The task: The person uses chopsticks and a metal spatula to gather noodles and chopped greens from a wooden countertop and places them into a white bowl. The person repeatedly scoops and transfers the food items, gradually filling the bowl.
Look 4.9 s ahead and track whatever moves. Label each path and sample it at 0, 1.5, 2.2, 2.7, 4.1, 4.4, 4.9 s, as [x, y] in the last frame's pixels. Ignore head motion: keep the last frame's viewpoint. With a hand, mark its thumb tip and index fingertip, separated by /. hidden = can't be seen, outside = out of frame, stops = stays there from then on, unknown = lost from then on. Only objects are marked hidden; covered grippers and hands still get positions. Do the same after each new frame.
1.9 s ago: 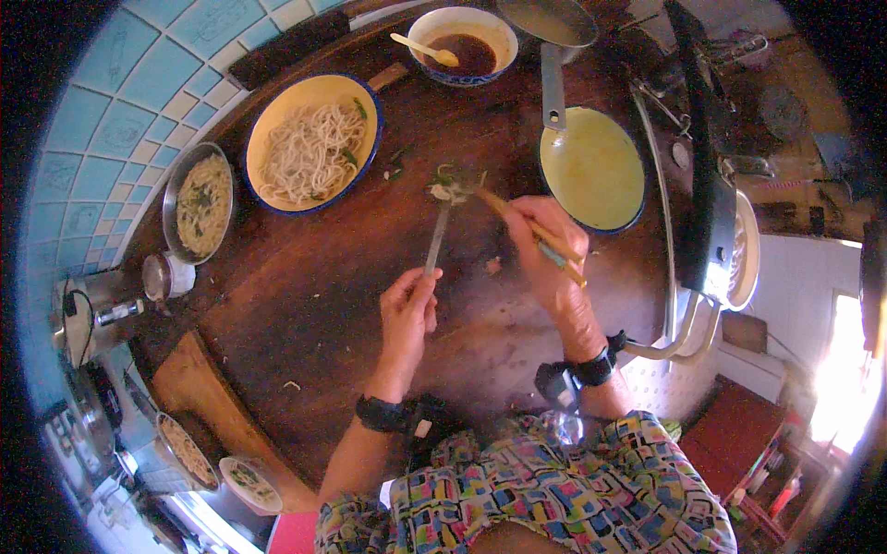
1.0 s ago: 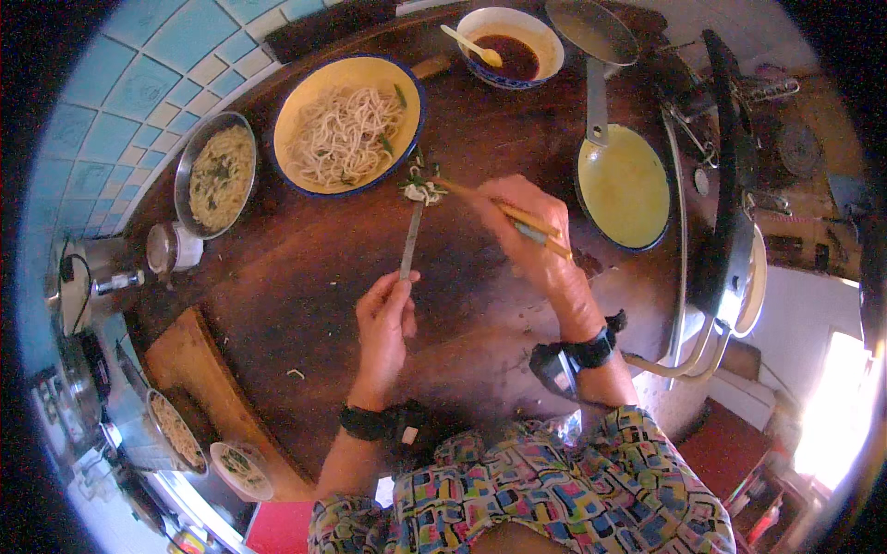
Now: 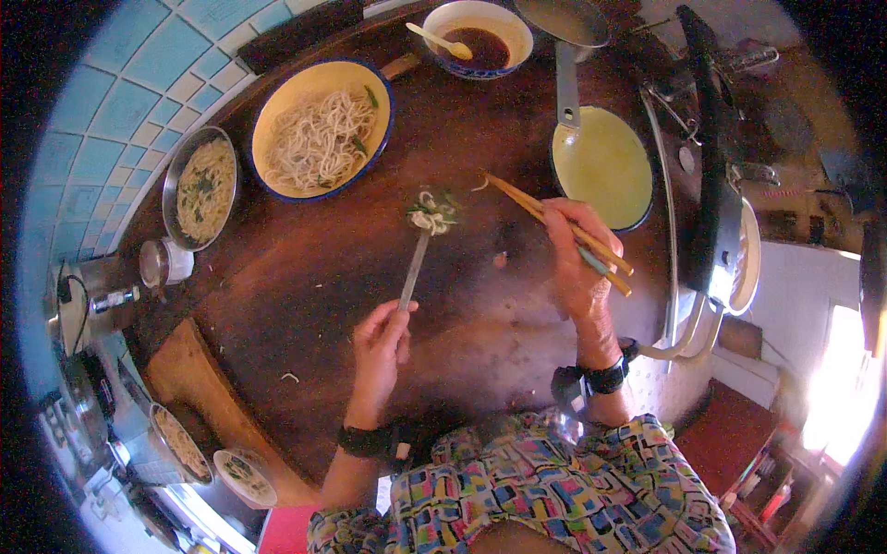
metal spatula: [419, 258] [378, 341] [333, 347] [334, 363] [337, 407] [315, 437] [307, 424]
pair of wooden chopsticks: [557, 227] [485, 311] [377, 324] [392, 334] [359, 403] [324, 399] [314, 420]
clump of noodle scraps and chopped greens: [432, 213] [386, 295] [319, 324] [325, 325] [325, 374] [305, 410] [293, 396]
left hand: [405, 310]/[415, 305] [375, 392]/[386, 384] [339, 378]/[348, 372] [342, 397]/[350, 389] [350, 446]/[355, 439] [333, 470]/[338, 463] [324, 456]/[328, 447]
right hand: [550, 214]/[550, 206] [464, 302]/[462, 291] [350, 321]/[350, 313] [368, 333]/[367, 327] [339, 407]/[338, 398] [310, 403]/[310, 396] [300, 423]/[300, 416]

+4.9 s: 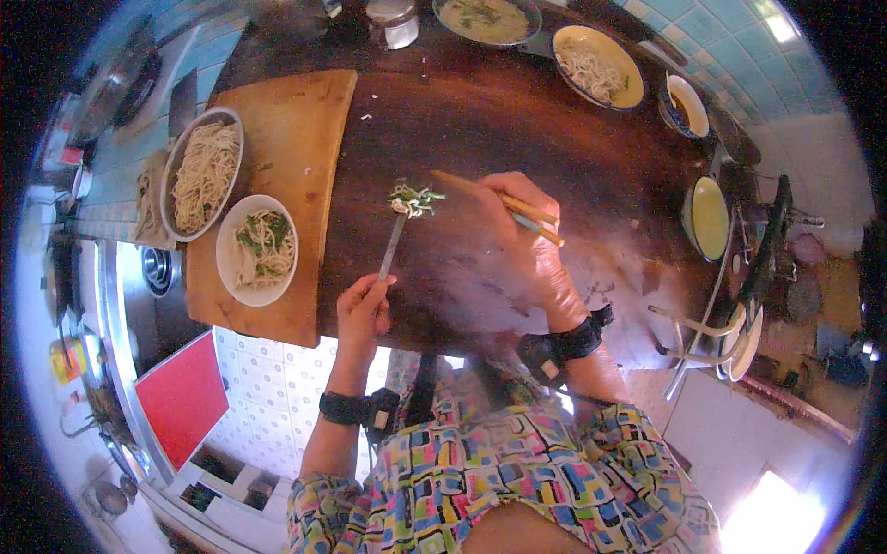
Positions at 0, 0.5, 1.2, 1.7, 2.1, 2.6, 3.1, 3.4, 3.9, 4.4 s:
metal spatula: [395, 238] [357, 188] [366, 145] [399, 133] [413, 107] [409, 117] [395, 114] [395, 115] [387, 190] [402, 246]
pair of wooden chopsticks: [500, 202] [441, 127] [430, 105] [496, 76] [482, 66] [485, 77] [473, 71] [465, 71] [515, 116] [506, 208]
clump of noodle scraps and chopped greens: [412, 201] [362, 152] [367, 106] [410, 99] [421, 69] [418, 85] [403, 72] [403, 74] [404, 155] [420, 215]
left hand: [382, 282]/[392, 277] [359, 221]/[365, 220] [365, 181]/[373, 180] [391, 166]/[399, 166] [409, 137]/[416, 136] [404, 150]/[412, 149] [391, 146]/[398, 145] [390, 148]/[398, 147] [367, 242]/[377, 239] [384, 292]/[393, 294]
right hand: [481, 197]/[483, 193] [427, 118]/[427, 117] [415, 98]/[417, 95] [483, 66]/[484, 66] [467, 58]/[468, 56] [465, 66]/[467, 64] [451, 66]/[452, 62] [446, 64]/[447, 61] [498, 104]/[499, 100] [485, 203]/[488, 196]

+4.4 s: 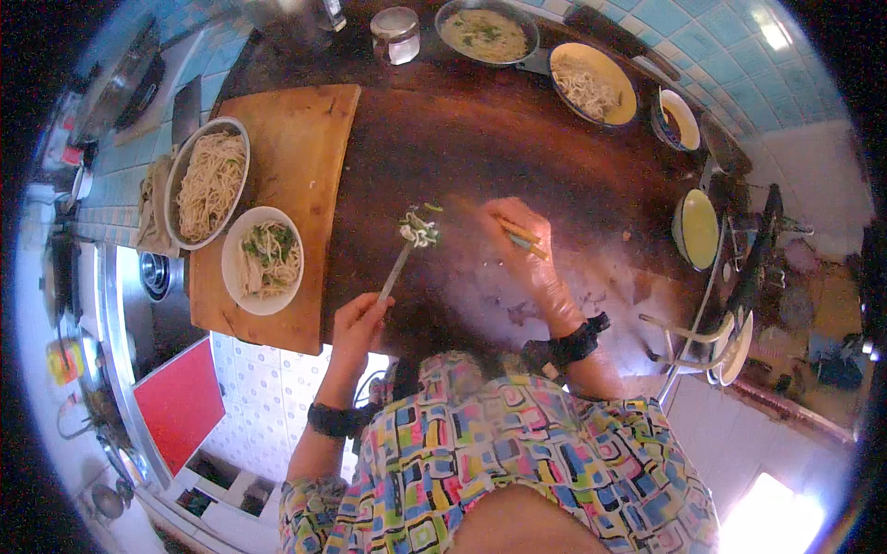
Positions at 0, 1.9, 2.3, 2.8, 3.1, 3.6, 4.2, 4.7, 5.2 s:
metal spatula: [402, 259] [458, 298] [460, 297] [502, 344] [522, 356] [528, 352] [551, 350] [549, 343] [616, 291]
pair of wooden chopsticks: [502, 224] [551, 328] [558, 328] [621, 376] [605, 406] [591, 423] [610, 407] [617, 414] [683, 326]
clump of noodle scraps and chopped greens: [419, 229] [484, 272] [487, 272] [529, 331] [548, 348] [554, 345] [576, 345] [577, 338] [645, 287]
left hand: [384, 302]/[392, 304] [428, 328]/[434, 331] [428, 327]/[436, 327] [452, 364]/[454, 366] [486, 366]/[482, 368] [492, 363]/[489, 365] [521, 361]/[513, 363] [513, 354]/[511, 356] [588, 302]/[583, 307]
right hand: [482, 219]/[485, 213] [538, 316]/[544, 309] [546, 312]/[550, 303] [623, 371]/[625, 365] [606, 402]/[606, 398] [589, 408]/[593, 405] [610, 400]/[612, 399] [616, 404]/[620, 402] [683, 318]/[686, 314]

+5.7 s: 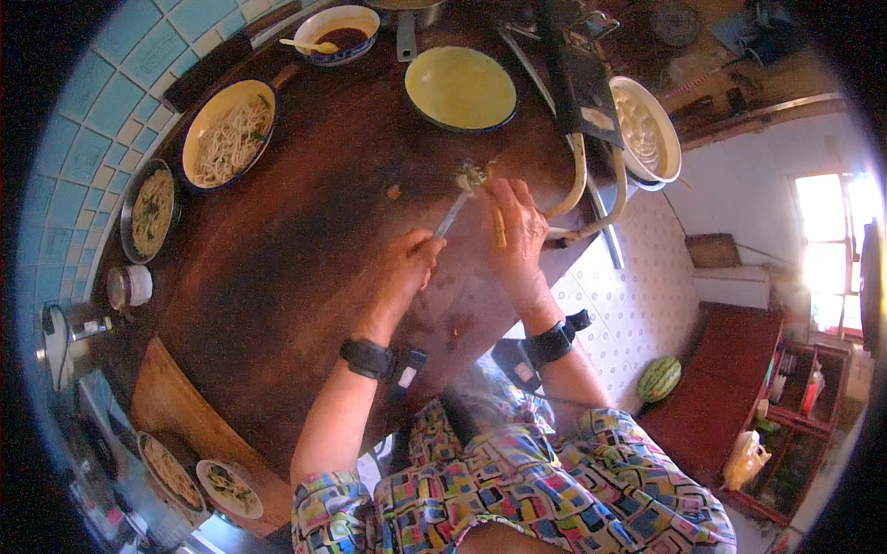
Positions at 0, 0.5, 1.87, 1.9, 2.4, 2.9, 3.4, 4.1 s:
metal spatula: [453, 211] [458, 204] [320, 342] [308, 360] [255, 518] [267, 540] [268, 539] [242, 459]
pair of wooden chopsticks: [495, 205] [495, 208] [362, 290] [344, 303] [255, 470] [246, 470] [243, 460] [202, 409]
clump of noodle scraps and chopped greens: [470, 177] [476, 174] [314, 294] [293, 310] [228, 484] [224, 480] stops
left hand: [444, 243]/[445, 252] [445, 237]/[446, 245] [324, 385]/[341, 378] [315, 406]/[330, 397] [288, 546]/[289, 535] outside outside [265, 470]/[268, 462]
right hand: [484, 197]/[488, 190] [482, 199]/[491, 195] [402, 282]/[396, 282] [385, 294]/[378, 295] [247, 458]/[252, 460] [241, 461]/[242, 465] [235, 451]/[238, 450] [199, 419]/[198, 412]

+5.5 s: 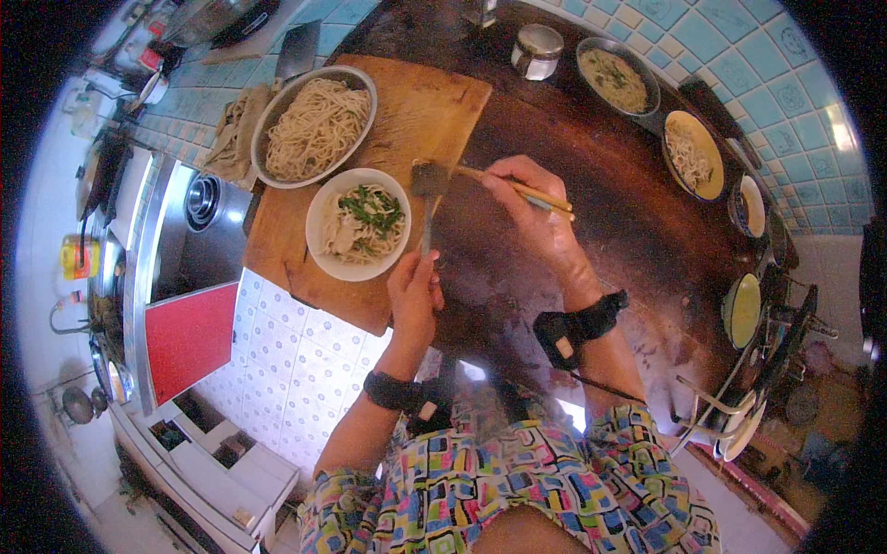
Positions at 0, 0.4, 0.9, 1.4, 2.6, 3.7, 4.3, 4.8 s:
metal spatula: [428, 215] [423, 215] [418, 206] [425, 202] [417, 331] [347, 313] [375, 301] [461, 301]
pair of wooden chopsticks: [513, 188] [484, 190] [457, 166] [503, 169] [549, 286] [482, 263] [499, 260] [545, 290]
left hand: [430, 255]/[437, 257] [428, 254]/[435, 254] [429, 237]/[439, 239] [434, 241]/[443, 241] [389, 380]/[399, 377] [332, 376]/[341, 369] [360, 365]/[369, 363] [430, 348]/[426, 341]
right hand: [489, 186]/[490, 182] [464, 193]/[466, 186] [438, 164]/[441, 156] [477, 164]/[477, 158] [559, 280]/[552, 282] [487, 252]/[476, 252] [520, 249]/[504, 244] [581, 290]/[565, 288]

